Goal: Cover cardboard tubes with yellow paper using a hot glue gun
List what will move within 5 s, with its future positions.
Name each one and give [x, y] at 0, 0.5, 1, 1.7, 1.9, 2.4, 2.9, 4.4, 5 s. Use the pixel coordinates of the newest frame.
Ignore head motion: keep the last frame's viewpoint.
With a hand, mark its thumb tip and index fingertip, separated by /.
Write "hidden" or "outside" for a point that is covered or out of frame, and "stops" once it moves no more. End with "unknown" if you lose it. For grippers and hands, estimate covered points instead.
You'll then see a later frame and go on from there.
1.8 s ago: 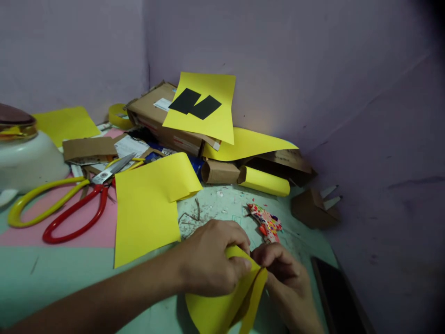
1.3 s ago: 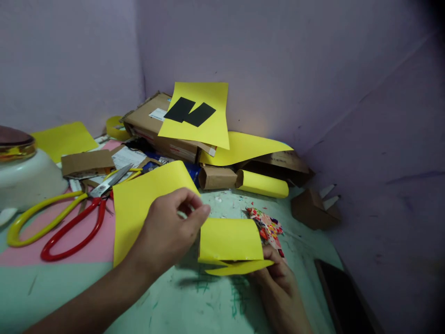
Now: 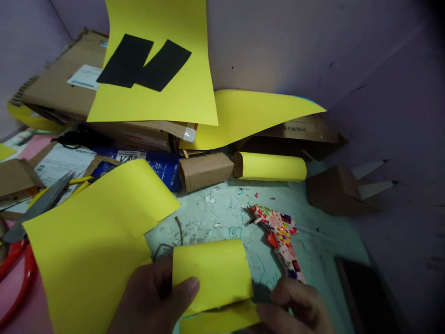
cardboard tube wrapped in yellow paper: hidden hidden [211, 275] [211, 282] [212, 281] [213, 290] [218, 287] [212, 287] [212, 279]

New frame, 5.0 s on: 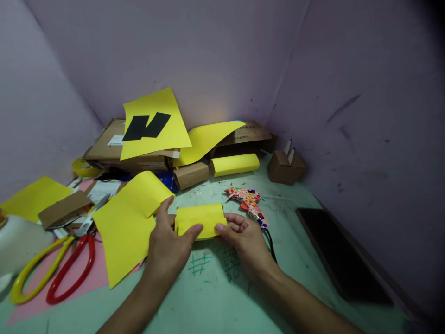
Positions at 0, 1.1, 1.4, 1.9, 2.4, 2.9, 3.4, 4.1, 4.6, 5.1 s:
cardboard tube wrapped in yellow paper: [200, 222] [200, 227] [200, 227] [206, 231] [197, 234] [198, 237] [192, 231] [197, 213] stops
left hand: [197, 220]/[172, 198] [197, 221]/[182, 202] [197, 222]/[184, 204] [193, 242]/[190, 196] [187, 239]/[188, 196] [188, 242]/[192, 197] [187, 229]/[185, 197] [184, 215]/[172, 196] [194, 219]/[174, 198] [182, 214]/[173, 194]
right hand: [213, 224]/[217, 218] [212, 224]/[217, 215] [213, 223]/[216, 220] [212, 236]/[209, 206] [221, 255]/[210, 269] [211, 237]/[199, 250] [189, 229]/[185, 204] [203, 214]/[205, 207] [200, 219]/[205, 214] [206, 212]/[207, 210]

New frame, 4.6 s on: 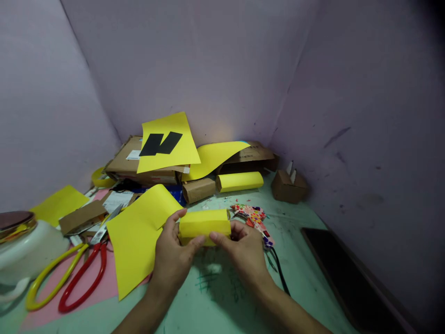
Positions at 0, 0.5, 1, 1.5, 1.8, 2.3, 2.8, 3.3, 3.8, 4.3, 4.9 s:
cardboard tube wrapped in yellow paper: [205, 227] [207, 229] [199, 227] [204, 225] [208, 225] [206, 234] [204, 235] [204, 237] [204, 241] stops
narrow yellow paper strip: hidden hidden hidden hidden hidden hidden [216, 264] [226, 255] [231, 256] [234, 256] [236, 256]
left hand: [206, 232]/[186, 211] [196, 226]/[186, 207] [194, 223]/[180, 209] [197, 220]/[185, 208] [199, 232]/[191, 209] [197, 247]/[195, 204] [193, 243]/[192, 206] [194, 238]/[186, 206] stops
right hand: [211, 233]/[215, 228] [217, 225]/[217, 224] [214, 232]/[214, 241] [213, 233]/[211, 225] [222, 225]/[225, 214] [212, 245]/[207, 249] [223, 249]/[214, 262] [233, 242]/[226, 257] [236, 244]/[233, 260] [237, 244]/[235, 259] [241, 245]/[237, 260]

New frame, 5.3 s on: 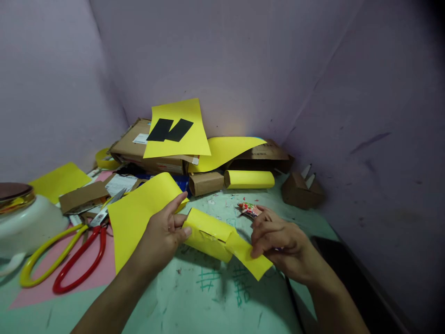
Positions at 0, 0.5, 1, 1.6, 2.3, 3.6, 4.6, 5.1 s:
cardboard tube wrapped in yellow paper: [208, 235] [207, 238] [205, 239] [205, 239] [204, 239] [209, 225] [211, 233] [207, 232]
narrow yellow paper strip: [249, 256] [252, 257] [249, 255] [249, 254] [253, 256] [230, 259] stops
left hand: [197, 227]/[185, 195] [197, 228]/[183, 197] [196, 230]/[186, 200] [195, 227]/[187, 200] [195, 226]/[187, 200] [197, 223]/[185, 204] [199, 221]/[188, 206] [195, 220]/[185, 205]
right hand: [256, 247]/[253, 261] [258, 248]/[257, 263] [257, 249]/[256, 261] [263, 254]/[255, 260] [265, 256]/[257, 265] [224, 232]/[220, 232] [229, 230]/[231, 247] [248, 233]/[248, 231]

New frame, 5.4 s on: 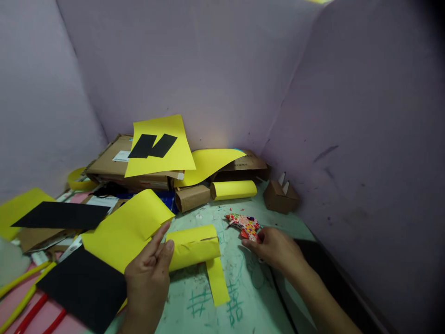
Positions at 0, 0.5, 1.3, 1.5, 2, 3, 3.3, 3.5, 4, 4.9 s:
cardboard tube wrapped in yellow paper: [193, 247] [186, 242] [185, 239] [186, 239] [186, 239] [186, 239] [188, 240] [190, 240] [191, 240] [192, 242]
floral patterned hot glue gun: [247, 226] [253, 223] [241, 244] [241, 244] [240, 245] [239, 248] [233, 254] [230, 255] [225, 257] [225, 255]
left hand: [176, 239]/[166, 223] [168, 237]/[163, 223] [166, 241]/[164, 226] [166, 240]/[166, 227] [167, 242]/[166, 229] [167, 241]/[166, 229] [170, 242]/[168, 229] [173, 243]/[172, 230] [180, 245]/[179, 231] [182, 241]/[182, 229]
right hand: [246, 237]/[261, 250] [245, 244]/[241, 241] [239, 260]/[234, 257] [238, 261]/[234, 258] [238, 259]/[235, 261] [234, 264]/[233, 267] [229, 269]/[223, 266] [225, 273]/[220, 271] [218, 274]/[214, 276] [222, 270]/[216, 263]

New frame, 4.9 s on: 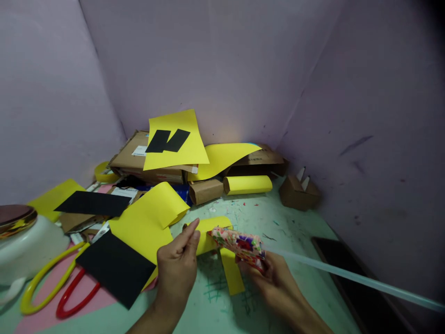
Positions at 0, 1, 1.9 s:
cardboard tube wrapped in yellow paper: [208, 233] [212, 230] [195, 221]
floral patterned hot glue gun: [242, 247] [238, 251] [258, 217]
left hand: [198, 231]/[198, 219] [200, 250]/[194, 213] [188, 232]/[169, 205]
right hand: [238, 261]/[232, 254] [233, 268]/[228, 263] [260, 226]/[265, 234]

